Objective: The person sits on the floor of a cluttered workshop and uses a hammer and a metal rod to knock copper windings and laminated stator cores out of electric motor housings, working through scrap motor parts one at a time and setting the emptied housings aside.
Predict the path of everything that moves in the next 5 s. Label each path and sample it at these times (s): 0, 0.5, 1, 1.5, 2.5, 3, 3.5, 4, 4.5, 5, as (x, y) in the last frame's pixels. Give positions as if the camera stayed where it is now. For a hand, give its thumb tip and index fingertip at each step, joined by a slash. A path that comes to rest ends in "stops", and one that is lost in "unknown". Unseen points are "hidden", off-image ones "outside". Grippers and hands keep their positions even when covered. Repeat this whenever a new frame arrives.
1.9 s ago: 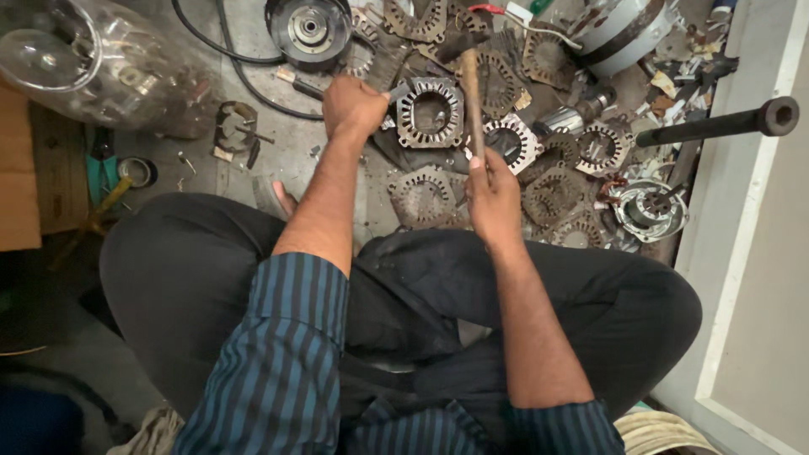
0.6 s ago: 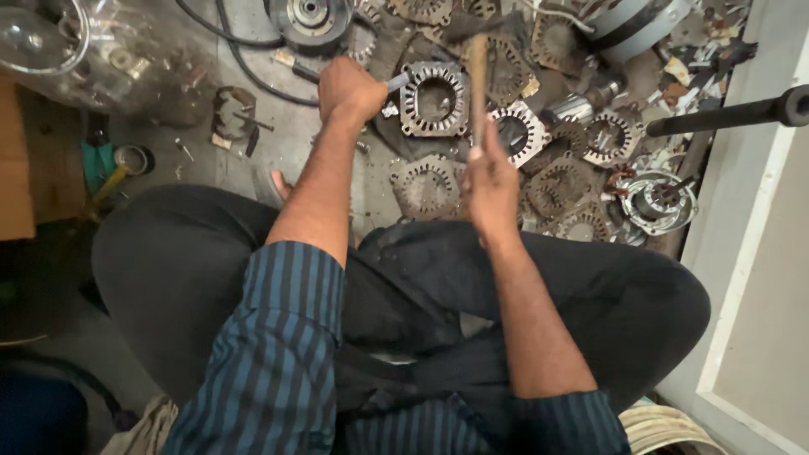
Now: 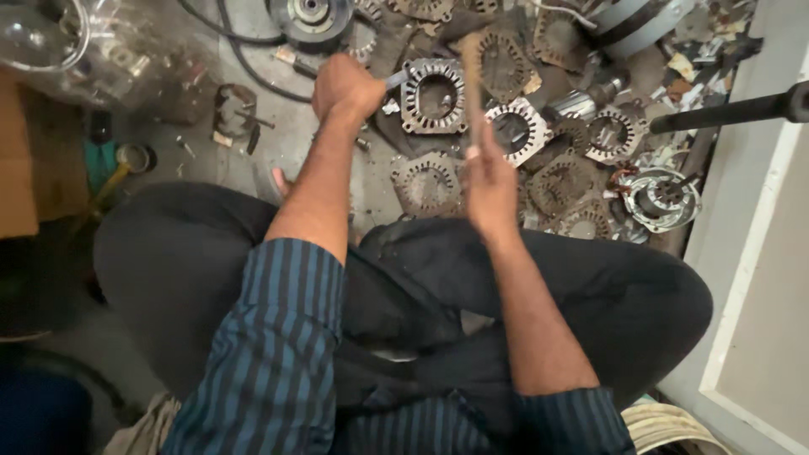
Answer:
wooden-handled hammer: (474, 91) (450, 109) (465, 109) (470, 104) (502, 100) (465, 101) (448, 111) (452, 110) (486, 96) (469, 108)
left hand: (379, 79)/(361, 79) (371, 84)/(359, 81) (396, 82)/(377, 87) (398, 79)/(381, 86) (393, 83)/(377, 89) (399, 82)/(381, 89) (398, 84)/(380, 82) (393, 87)/(377, 84) (387, 74)/(374, 75) (398, 80)/(389, 85)
right hand: (466, 151)/(472, 122) (460, 158)/(463, 125) (475, 151)/(478, 125) (480, 150)/(484, 120) (500, 147)/(507, 120) (470, 156)/(473, 132) (464, 158)/(461, 139) (455, 161)/(453, 137) (487, 155)/(484, 134) (479, 167)/(491, 128)

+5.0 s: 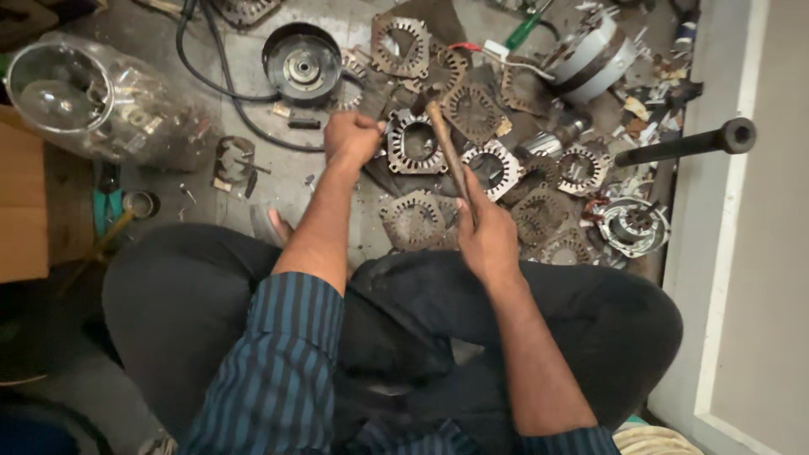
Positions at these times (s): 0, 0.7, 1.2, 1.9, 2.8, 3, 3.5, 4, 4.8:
wooden-handled hammer: (447, 149) (435, 146) (449, 146) (440, 151) (430, 154) (436, 138) (425, 153) (477, 134) (418, 156)
left hand: (384, 126)/(375, 130) (389, 122)/(379, 125) (385, 122)/(376, 124) (387, 123)/(377, 126) (383, 123)/(374, 127) (383, 119)/(375, 122) (379, 120)/(377, 119) (379, 124)/(378, 117) (378, 124)/(359, 105)
right hand: (460, 202)/(468, 166) (450, 198)/(459, 166) (453, 195)/(458, 168) (456, 198)/(463, 172) (450, 200)/(456, 167) (451, 198)/(458, 162) (444, 201)/(449, 170) (455, 195)/(461, 161) (441, 199)/(448, 166)

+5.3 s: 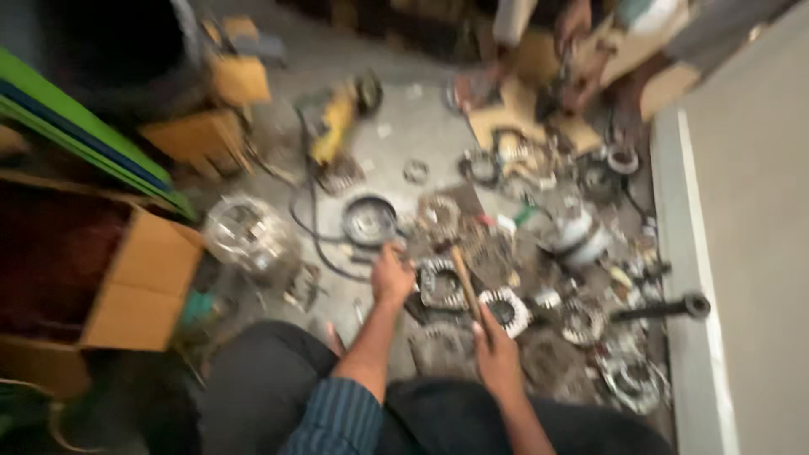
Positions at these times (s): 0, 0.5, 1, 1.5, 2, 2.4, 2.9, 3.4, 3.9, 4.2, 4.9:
wooden-handled hammer: (468, 288) (474, 255) (473, 253) (482, 257) (475, 288) (486, 291) (468, 290) (515, 287) (583, 312) (488, 269) (462, 286)
small flat metal chisel blade: (401, 258) (385, 246) (370, 267) (394, 275) (432, 270) (449, 255) (441, 252) (414, 260) (409, 269) (409, 279) (419, 270)
left hand: (413, 258)/(400, 244) (391, 248)/(388, 234) (385, 264)/(381, 257) (413, 278)/(410, 271) (440, 282)/(444, 265) (456, 263)/(459, 240) (448, 252)/(450, 238) (426, 267)/(427, 251) (415, 272)/(419, 260) (427, 274)/(417, 272) (423, 268)/(415, 269)
right hand: (476, 327)/(484, 307) (476, 298)/(478, 274) (473, 297)/(478, 270) (480, 297)/(481, 279) (476, 313)/(482, 304) (484, 317)/(486, 306) (472, 323)/(479, 308) (508, 317)/(497, 322) (538, 296)/(534, 317) (490, 305)/(489, 310) (477, 322)/(483, 314)

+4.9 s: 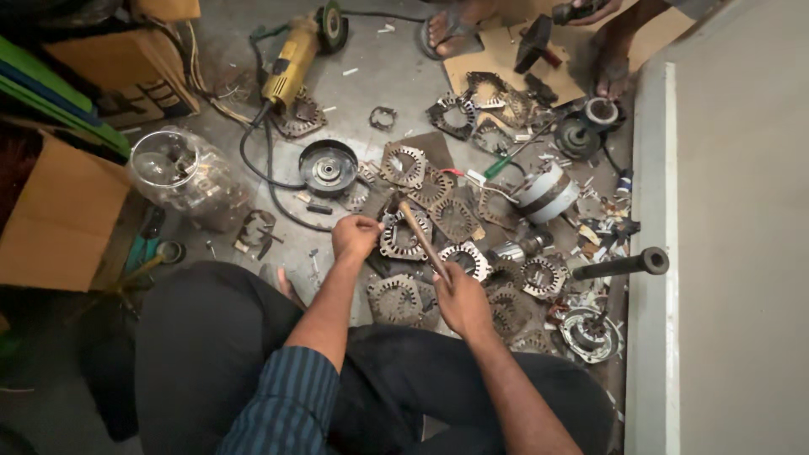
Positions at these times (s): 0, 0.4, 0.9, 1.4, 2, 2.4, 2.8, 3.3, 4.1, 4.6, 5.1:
wooden-handled hammer: (423, 240) (417, 248) (410, 243) (424, 228) (442, 232) (530, 314) (510, 274) (455, 255) (473, 271) (427, 265) (443, 244)
small flat metal chisel blade: (382, 224) (375, 224) (368, 222) (352, 203) (370, 209) (380, 216) (390, 224) stops
left hand: (386, 222)/(378, 222) (384, 228)/(375, 213) (375, 231)/(370, 214) (342, 202)/(348, 193) (366, 214)/(366, 207) (369, 224)/(381, 217) (383, 228)/(390, 217) (380, 221)/(377, 216) (377, 228)/(377, 214) (379, 226)/(379, 216) (389, 230)/(383, 224)
right hand: (436, 277)/(443, 269) (430, 285)/(437, 275) (424, 276)/(432, 268) (434, 261)/(440, 250) (461, 284)/(475, 266) (490, 287)/(477, 312) (465, 294)/(460, 310) (447, 287)/(451, 296) (458, 296)/(459, 307) (437, 290)/(441, 298) (445, 279)/(443, 298)

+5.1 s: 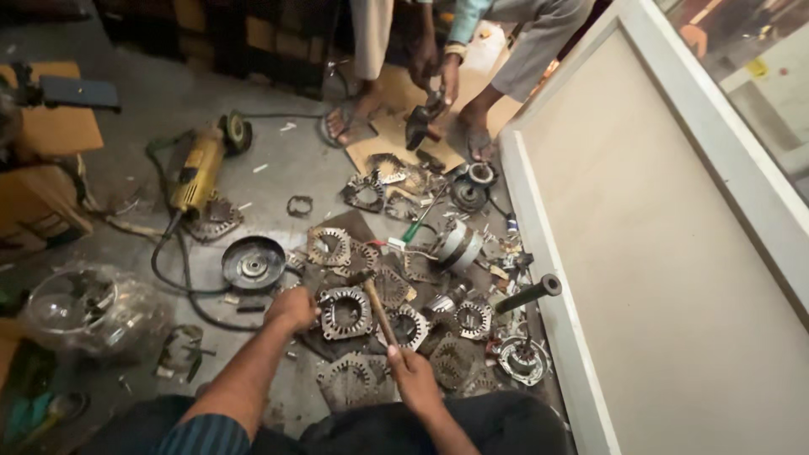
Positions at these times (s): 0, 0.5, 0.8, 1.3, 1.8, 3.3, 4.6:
wooden-handled hammer: (380, 313) (375, 320) (371, 326) (363, 332) (370, 329) (369, 318) (378, 320)
small flat metal chisel blade: (322, 305) (317, 314) (314, 316) (312, 318) (316, 315) (310, 320) (338, 361)
left hand: (324, 312)/(317, 308) (319, 320)/(315, 312) (315, 321)/(310, 315) (314, 321)/(307, 317) (315, 323)/(289, 319) (309, 335)/(309, 313) (336, 369)/(332, 364)
right hand: (391, 346)/(392, 366) (386, 355)/(378, 364) (381, 360)/(372, 354) (377, 363)/(366, 360) (382, 360)/(370, 357) (378, 353)/(375, 345) (351, 355)/(348, 352)

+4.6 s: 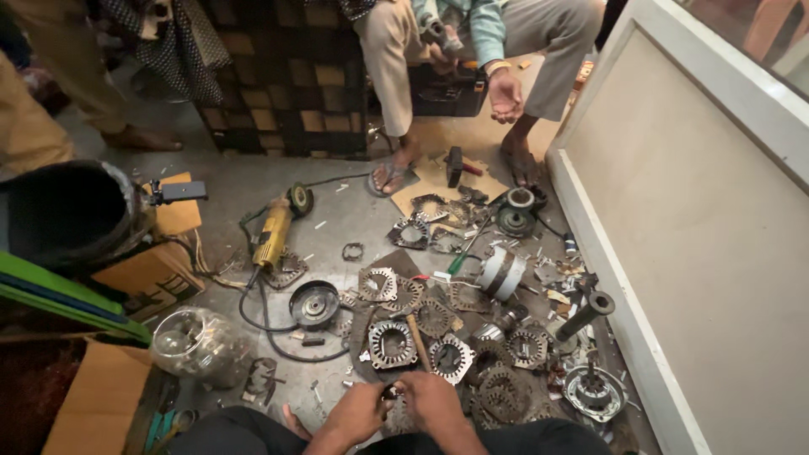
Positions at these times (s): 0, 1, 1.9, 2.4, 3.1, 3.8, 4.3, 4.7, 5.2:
small flat metal chisel blade: (391, 393) hidden hidden (415, 372) (404, 374) (415, 390) (418, 383) (420, 375) (426, 383)
left hand: (390, 401)/(388, 396) (374, 368)/(413, 374) (382, 363)/(415, 371) (418, 388)/(413, 374) (400, 378)/(397, 356) (403, 391)/(406, 371) (415, 393)/(408, 367) (415, 382)/(406, 390) (418, 386)/(409, 394)
right hand: (401, 386)/(399, 384) (390, 426)/(387, 427) (403, 393)/(401, 389) (428, 370)/(426, 357) (423, 392)/(414, 378) (428, 401)/(425, 391) (432, 384)/(428, 384) (436, 374)/(431, 374) (435, 374)/(434, 372)

